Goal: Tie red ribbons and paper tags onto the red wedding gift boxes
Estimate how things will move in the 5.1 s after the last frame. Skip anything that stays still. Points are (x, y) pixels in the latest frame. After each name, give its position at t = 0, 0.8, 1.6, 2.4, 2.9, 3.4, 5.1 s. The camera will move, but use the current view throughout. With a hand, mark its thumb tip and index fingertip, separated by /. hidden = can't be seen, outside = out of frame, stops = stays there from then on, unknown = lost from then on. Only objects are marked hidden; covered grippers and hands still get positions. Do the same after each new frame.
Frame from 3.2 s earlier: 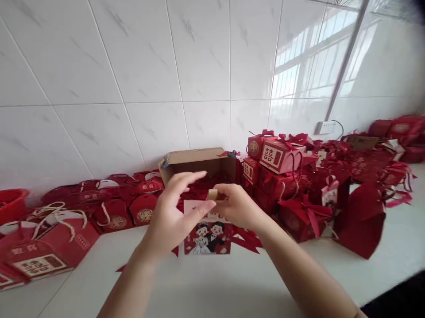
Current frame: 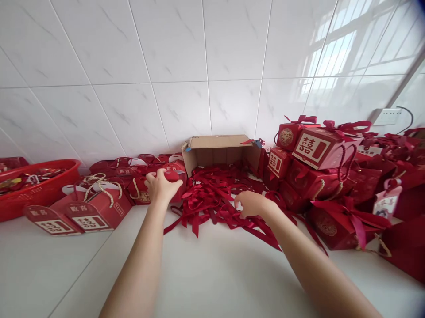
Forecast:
small red gift box with petal flaps and gold emblem: (172, 188) (224, 231) (225, 236) (224, 235) (222, 236) (222, 237) (229, 226)
red satin ribbon: hidden (267, 178) (251, 173) (239, 210) (242, 213) (236, 214) (230, 204)
left hand: (181, 180)/(167, 171) (214, 246)/(228, 191) (234, 178)/(233, 166) (225, 214)/(226, 194) (222, 225)/(214, 220) (225, 212)/(221, 218) (213, 211)/(216, 201)
right hand: (236, 211)/(236, 208) (280, 155)/(280, 150) (267, 170)/(268, 172) (239, 207)/(239, 212) (246, 207)/(245, 212) (244, 214)/(243, 218) (230, 200)/(236, 208)

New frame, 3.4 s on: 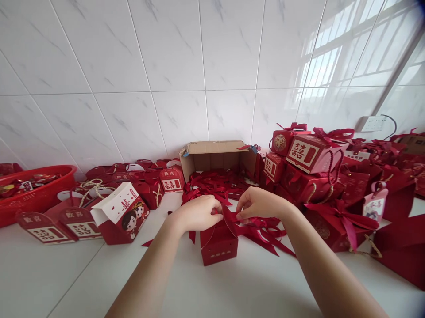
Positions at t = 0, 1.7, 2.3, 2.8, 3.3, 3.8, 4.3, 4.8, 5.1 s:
small red gift box with petal flaps and gold emblem: (218, 240) (226, 229) (226, 232) (229, 234) (228, 234) (228, 234) (232, 262) (234, 267) (234, 267)
red satin ribbon: (232, 217) (226, 208) (221, 211) (219, 211) (228, 208) (229, 214) (232, 238) (231, 235) (231, 232)
left hand: (222, 216)/(218, 222) (210, 215)/(214, 205) (214, 219)/(217, 206) (214, 213)/(211, 215) (152, 173)/(148, 173) (228, 202)/(217, 207) (224, 233)/(209, 243) (197, 247)/(190, 264) (203, 277)/(209, 263)
right hand: (240, 218)/(239, 222) (227, 204)/(233, 212) (222, 210)/(225, 216) (224, 214)/(227, 217) (237, 199)/(242, 205) (241, 216)/(247, 218) (247, 237)/(254, 244) (273, 223)/(268, 234) (260, 273)/(250, 253)

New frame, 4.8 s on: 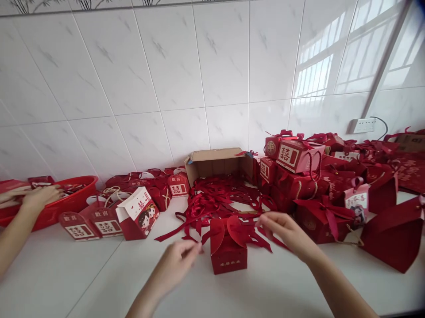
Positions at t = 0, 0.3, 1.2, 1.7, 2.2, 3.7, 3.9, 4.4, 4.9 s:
red satin ribbon: (226, 223) (229, 225) (225, 225) (226, 224) (226, 224) (214, 194) (220, 195) (225, 190) (222, 198)
left hand: (200, 234)/(195, 249) (206, 262)/(212, 253) (182, 214)/(184, 214) (185, 211)/(177, 203) (192, 192)/(189, 195) (203, 161)/(210, 171) (209, 161)/(208, 169) (221, 182)/(222, 180) (213, 174)/(211, 175)
right hand: (259, 212)/(258, 223) (252, 256)/(246, 243) (273, 191)/(271, 190) (273, 185)/(271, 181) (262, 176)/(258, 178) (211, 185)/(205, 196) (220, 181)/(214, 192) (221, 172)/(216, 180) (226, 169)/(224, 175)

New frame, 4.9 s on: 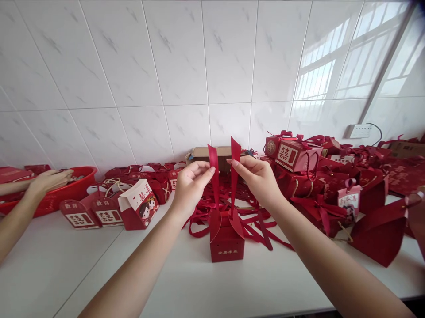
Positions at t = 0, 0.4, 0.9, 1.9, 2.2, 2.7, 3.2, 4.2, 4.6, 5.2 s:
red satin ribbon: (224, 190) (225, 190) (225, 190) (218, 188) (218, 186) (227, 199) (226, 220) stops
left hand: (217, 167)/(215, 168) (213, 166)/(211, 165) (211, 162)/(210, 163) (218, 169)/(214, 165) (219, 168)/(220, 169) (195, 193)/(198, 188) (195, 224)/(192, 226) (221, 223)/(209, 206) (223, 223)/(208, 228) (218, 220)/(200, 229)
right hand: (230, 162)/(228, 168) (238, 162)/(234, 163) (237, 159)/(234, 162) (229, 177)/(218, 182) (231, 176)/(219, 182) (267, 192)/(271, 201) (265, 212)/(266, 199) (238, 216)/(234, 206) (237, 221)/(248, 231) (243, 220)/(259, 228)

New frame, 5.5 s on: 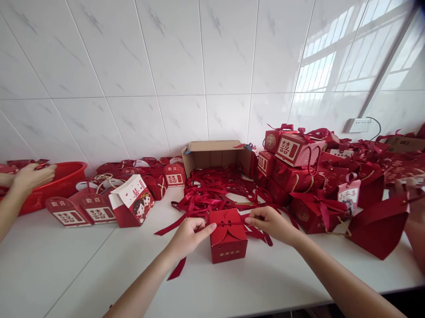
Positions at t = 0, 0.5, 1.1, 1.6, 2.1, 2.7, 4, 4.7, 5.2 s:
small red gift box with petal flaps and gold emblem: (228, 237) (229, 241) (232, 244) (232, 243) (230, 242) (233, 246) (230, 250) (232, 249) (228, 246)
red satin ribbon: (227, 223) (240, 217) (235, 212) (231, 213) (228, 219) (228, 224) (228, 221) stops
left hand: (215, 223)/(196, 234) (241, 223)/(240, 218) (227, 207)/(226, 211) (226, 208)/(220, 208) (218, 218)/(211, 232) (217, 219)/(202, 235) (226, 218)/(225, 225) (229, 222)/(225, 223) (225, 216)/(224, 210)
right hand: (244, 218)/(259, 227) (250, 209)/(254, 213) (238, 210)/(235, 216) (229, 216)/(230, 223) (230, 218)/(230, 224) (235, 223)/(231, 228) (230, 220)/(240, 216) (235, 223)/(229, 226) (229, 217)/(229, 232)

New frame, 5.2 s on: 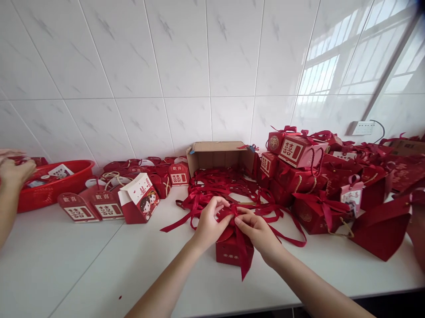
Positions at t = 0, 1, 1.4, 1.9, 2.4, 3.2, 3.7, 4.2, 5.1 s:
red satin ribbon: (234, 217) (231, 224) (231, 224) (230, 230) (231, 233) (230, 231) (229, 230) (229, 233) (239, 227)
left hand: (230, 214)/(229, 208) (224, 220)/(231, 222) (221, 215)/(231, 220) (223, 235)/(224, 233) (229, 228)/(226, 230) (219, 224)/(230, 210) (228, 216)/(229, 219) (237, 227)/(232, 231) (238, 230)/(233, 230)
right hand: (234, 215)/(234, 229) (239, 220)/(227, 215) (237, 229)/(224, 234) (241, 226)/(225, 240) (239, 227)/(225, 240) (239, 230)/(225, 240) (244, 229)/(226, 241) (244, 229)/(227, 241) (248, 213)/(250, 214)

